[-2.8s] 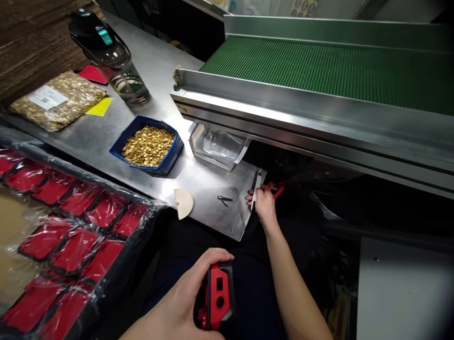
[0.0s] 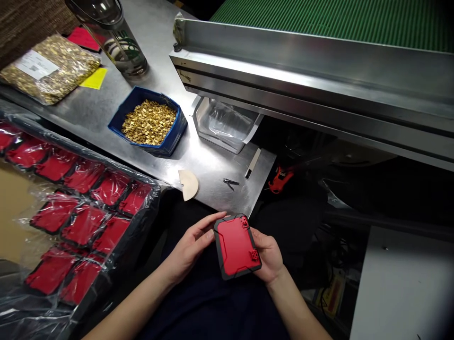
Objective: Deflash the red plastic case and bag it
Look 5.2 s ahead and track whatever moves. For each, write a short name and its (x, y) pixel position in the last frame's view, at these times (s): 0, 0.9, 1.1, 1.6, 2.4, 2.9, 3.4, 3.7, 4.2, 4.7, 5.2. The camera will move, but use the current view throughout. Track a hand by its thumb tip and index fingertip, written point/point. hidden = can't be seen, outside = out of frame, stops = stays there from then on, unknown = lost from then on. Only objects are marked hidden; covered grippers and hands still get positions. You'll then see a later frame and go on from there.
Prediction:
red and black plastic case: (237, 246) (186, 253) (189, 252) (192, 251) (194, 248) (193, 249) (194, 244) (194, 241) (199, 228) (218, 216) (207, 237)
beige half-round pad: (189, 184) (183, 188) (203, 240) (198, 242) (195, 244) (199, 254) (205, 227) (207, 171) (214, 165) stops
left hand: (216, 229)/(226, 213) (177, 224)/(200, 224) (184, 223)/(203, 225) (191, 224)/(206, 227) (194, 220)/(208, 225) (194, 218)/(208, 225) unknown
right hand: (246, 232)/(233, 231) (190, 197)/(194, 192) (210, 245)/(205, 242) (209, 257)/(210, 257) (210, 253)/(213, 252) (209, 252)/(209, 252) (208, 234)/(211, 231) (207, 173)/(215, 172) (208, 251)/(211, 248) (256, 214)/(247, 217) (289, 182)/(279, 173)

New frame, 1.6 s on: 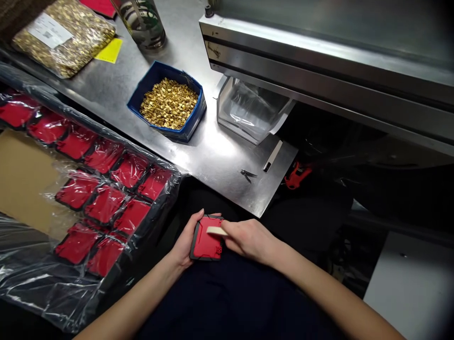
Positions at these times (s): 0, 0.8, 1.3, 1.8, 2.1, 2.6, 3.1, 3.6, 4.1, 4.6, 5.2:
red and black plastic case: (208, 238) (210, 235) (209, 235) (210, 231) (211, 229) (221, 217) (244, 208) (232, 229) (221, 232) (234, 248) (243, 288)
beige half-round pad: (218, 231) (214, 232) (217, 242) (225, 217) (228, 160) (235, 153) stops
orange air blow gun: (297, 176) (297, 176) (297, 176) (297, 176) (297, 176) (297, 176) (297, 176) (295, 177) (282, 236) (289, 254) (292, 226)
right hand: (227, 246)/(228, 246) (227, 242)/(229, 242) (226, 241)/(226, 241) (227, 224)/(229, 222) (228, 162)/(234, 161) (229, 241)/(229, 238) (277, 209)/(265, 211) (308, 178)/(297, 168) (289, 230)/(286, 227) (300, 262)/(314, 267) (303, 236)/(303, 232)

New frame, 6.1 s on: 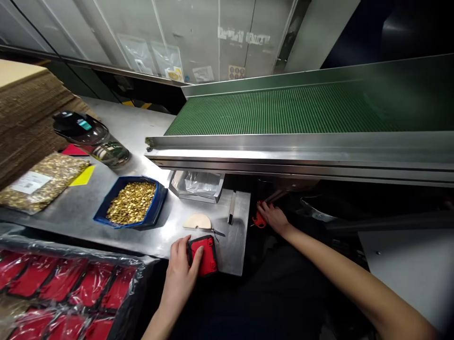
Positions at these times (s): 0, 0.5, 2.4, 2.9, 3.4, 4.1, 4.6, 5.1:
red and black plastic case: (203, 255) (204, 255) (204, 255) (204, 255) (204, 255) (239, 285) (236, 288) (230, 297)
clear plastic bag: hidden hidden hidden (268, 249) (183, 322) (215, 285) (218, 264) (211, 280)
left hand: (199, 248)/(193, 236) (203, 199)/(202, 200) unknown

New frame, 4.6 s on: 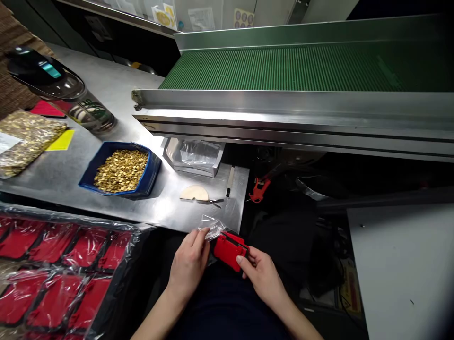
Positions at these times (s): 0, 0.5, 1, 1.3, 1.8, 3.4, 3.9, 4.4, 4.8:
red and black plastic case: (231, 251) (225, 258) (227, 267) (215, 265) outside hidden hidden hidden hidden
clear plastic bag: (212, 231) (206, 245) (210, 254) (203, 261) outside hidden hidden hidden hidden
left hand: (209, 240)/(213, 235) (219, 257)/(223, 254) (220, 272)/(217, 280) (191, 255)/(187, 261) outside/(200, 331) unknown
right hand: (236, 255)/(233, 259) (228, 267)/(229, 274) (223, 265)/(221, 273) (227, 281)/(214, 281) (207, 333)/outside (249, 217)/(242, 218) unknown

